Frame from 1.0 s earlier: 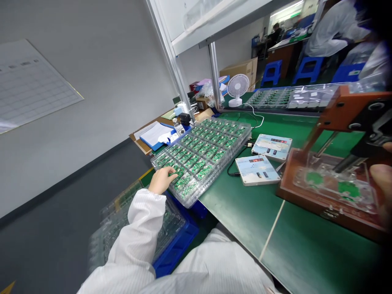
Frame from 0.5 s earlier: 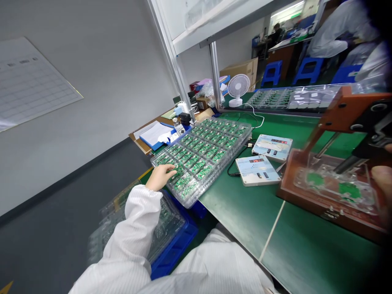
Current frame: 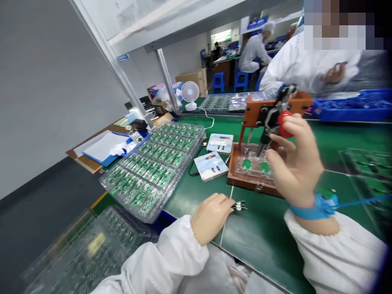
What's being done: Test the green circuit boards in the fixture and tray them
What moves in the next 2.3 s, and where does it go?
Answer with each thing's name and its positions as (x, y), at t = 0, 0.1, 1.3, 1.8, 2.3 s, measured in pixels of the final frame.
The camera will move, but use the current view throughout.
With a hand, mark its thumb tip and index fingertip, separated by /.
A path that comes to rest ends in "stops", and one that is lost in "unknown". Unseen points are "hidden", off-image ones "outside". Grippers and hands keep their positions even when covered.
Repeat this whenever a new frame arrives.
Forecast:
red-handled fixture lever: (285, 124) (288, 123) (289, 117) (309, 35) (288, 60)
left hand: (231, 209)/(234, 206) (242, 209)/(246, 207) unknown
right hand: (268, 152)/(287, 125) (269, 152)/(286, 124) (279, 139)/(283, 118) (320, 3)/(297, 19) (310, 105)/(315, 93)

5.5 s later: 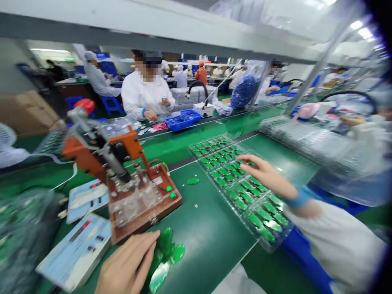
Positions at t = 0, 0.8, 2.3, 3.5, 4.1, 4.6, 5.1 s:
red-handled fixture lever: (85, 106) (85, 106) (85, 106) hidden (13, 179) (79, 187) (84, 187)
green circuit board: hidden (148, 269) (128, 212) stops
green circuit board: (165, 238) (164, 244) (148, 201) (145, 202) stops
left hand: (150, 251)/(158, 239) (140, 282)/(159, 263) (131, 216)/(132, 211) (175, 244)/(177, 224) (175, 243)/(177, 227) stops
right hand: (239, 166)/(235, 160) (165, 241)/(156, 241) (148, 195)/(144, 192) unknown

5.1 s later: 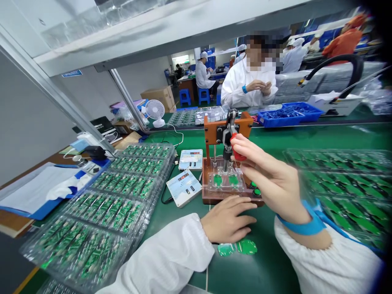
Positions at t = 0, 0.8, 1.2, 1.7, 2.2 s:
left hand: (252, 231)/(255, 222) (254, 237)/(258, 236) (192, 182)/(194, 162) (192, 191)/(195, 165) (187, 191)/(189, 163)

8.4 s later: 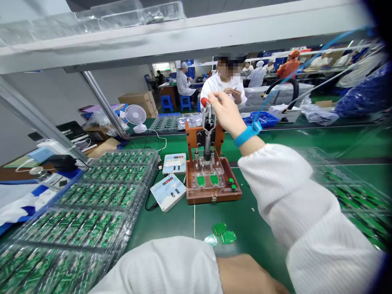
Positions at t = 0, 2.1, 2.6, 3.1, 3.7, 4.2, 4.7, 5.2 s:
green circuit board: (211, 240) (211, 240) (211, 240) (211, 240) (212, 241) (208, 244) (202, 181) (201, 182)
green circuit board: (219, 229) (219, 229) (219, 229) (219, 229) (217, 230) (222, 223) (218, 180) (214, 181)
right hand: (210, 96)/(208, 101) (343, 161)/(348, 161) (340, 155)/(347, 154) (307, 148)/(304, 146) (222, 230)/(215, 229) (224, 221)/(217, 221) (218, 174)/(216, 172) (213, 176)/(211, 170)

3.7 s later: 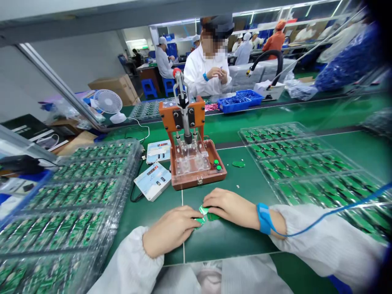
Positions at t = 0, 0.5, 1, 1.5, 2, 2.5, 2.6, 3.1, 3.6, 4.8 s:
red-handled fixture lever: (177, 73) (177, 73) (177, 73) (177, 73) (177, 73) (166, 59) (157, 79) (180, 126) (183, 127) (186, 128)
green circuit board: (200, 221) (196, 225) (186, 167) stops
green circuit board: (204, 211) (208, 204) (202, 164) (199, 165) stops
left hand: (194, 225)/(204, 231) (197, 229)/(199, 223) (187, 170)/(187, 166) (185, 170)/(187, 168) (210, 192)/(212, 184) (212, 196)/(216, 188) (212, 196)/(216, 189) (212, 195)/(216, 190) (209, 195)/(213, 189) (162, 181)/(163, 158)
right hand: (208, 210)/(202, 210) (210, 202)/(203, 203) (202, 158)/(200, 156) (198, 161)/(195, 155) (206, 92)/(205, 85) (168, 36)/(151, 22) (174, 70)/(151, 44) (190, 142)/(172, 133) (193, 143)/(179, 130) (194, 143)/(180, 130)

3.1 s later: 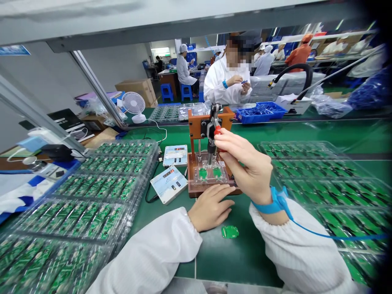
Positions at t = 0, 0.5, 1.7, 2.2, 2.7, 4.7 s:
red-handled fixture lever: (219, 137) (221, 138) (225, 139) (227, 138) (225, 139) (211, 83)
left hand: (230, 208)/(234, 204) (228, 207)/(233, 202) (177, 185)/(180, 161) (172, 188)/(175, 161) (172, 184)/(174, 160) (201, 175)/(201, 168)
right hand: (224, 153)/(211, 143) (225, 154)/(219, 142) (226, 154)/(221, 142) (226, 155)/(222, 142) (227, 154)/(220, 141) (207, 71)/(201, 87)

